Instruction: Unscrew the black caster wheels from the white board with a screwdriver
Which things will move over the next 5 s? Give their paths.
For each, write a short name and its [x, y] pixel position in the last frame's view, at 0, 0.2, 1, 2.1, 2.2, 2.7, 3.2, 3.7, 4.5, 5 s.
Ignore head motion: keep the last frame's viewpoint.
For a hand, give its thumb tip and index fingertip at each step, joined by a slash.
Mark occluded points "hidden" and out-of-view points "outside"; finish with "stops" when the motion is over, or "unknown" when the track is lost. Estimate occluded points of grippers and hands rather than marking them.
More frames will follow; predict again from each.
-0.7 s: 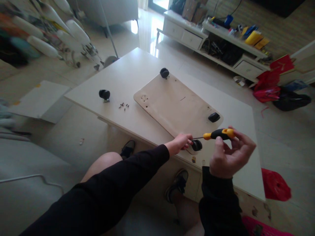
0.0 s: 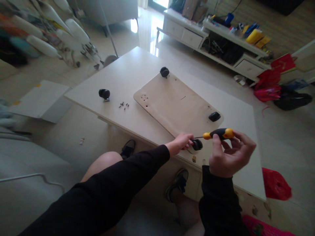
right hand: [212, 135]/[232, 132] [217, 140]/[235, 132] [216, 136]/[232, 128] [211, 136]/[230, 128] [210, 134]/[230, 129] [213, 136]/[231, 130] [215, 137]/[232, 130] [207, 135]/[226, 129] [214, 138]/[232, 128] [219, 138]/[235, 129]

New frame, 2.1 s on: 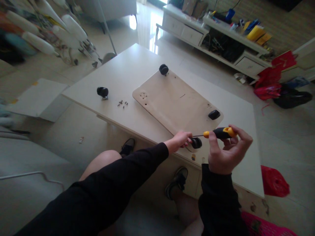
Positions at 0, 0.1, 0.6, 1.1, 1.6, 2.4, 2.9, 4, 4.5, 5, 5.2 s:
right hand: [210, 134]/[230, 126] [209, 132]/[230, 127] [212, 134]/[231, 128] [215, 135]/[232, 128] [206, 133]/[226, 127] [214, 136]/[231, 126] [219, 137]/[234, 127] [215, 134]/[231, 127] [219, 137]/[236, 128] [221, 138]/[240, 129] [223, 138]/[242, 129]

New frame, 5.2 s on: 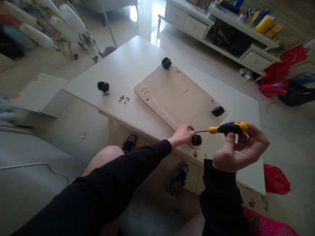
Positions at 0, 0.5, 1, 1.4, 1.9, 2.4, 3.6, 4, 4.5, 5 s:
yellow and black screwdriver: [222, 129] [224, 129] [233, 130] [242, 130] [221, 125] [201, 121] [204, 122] [203, 121] [205, 124] [181, 135]
black caster wheel: [196, 140] [197, 138] [196, 138] [183, 127] [148, 119] [159, 119] [150, 121] [149, 121] [82, 86] [91, 82]
left hand: [194, 133]/[194, 132] [200, 147]/[193, 136] [196, 146]/[196, 135] [182, 135]/[180, 126] [148, 126]/[147, 118] [165, 123]/[166, 122] [148, 128]/[155, 120] [148, 125]/[149, 119] [88, 88]/[78, 86] [104, 81]/[92, 73]
right hand: [227, 135]/[249, 126] [229, 135]/[251, 126] [240, 139]/[266, 131] [251, 142]/[283, 139] [230, 133]/[252, 130] [213, 124]/[227, 123] [216, 125]/[230, 124] [214, 125]/[229, 123] [218, 127]/[231, 124] [184, 128]/[189, 120]

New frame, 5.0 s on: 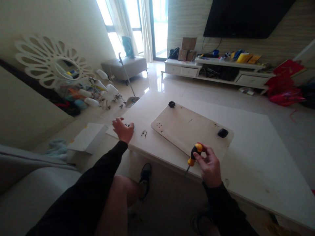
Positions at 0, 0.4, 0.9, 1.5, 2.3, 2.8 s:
yellow and black screwdriver: [193, 158] [190, 168] [183, 169] [182, 167] [186, 167] [187, 166]
left hand: [133, 124]/[126, 121] [181, 160]/[188, 150] [189, 162]/[198, 154] [190, 160]/[200, 152] [191, 163]/[201, 152] [192, 165]/[201, 153]
right hand: [194, 151]/[197, 144] [188, 172]/[186, 163] [183, 174]/[178, 164] [182, 172]/[178, 162] [185, 170]/[180, 160] [185, 169]/[182, 160]

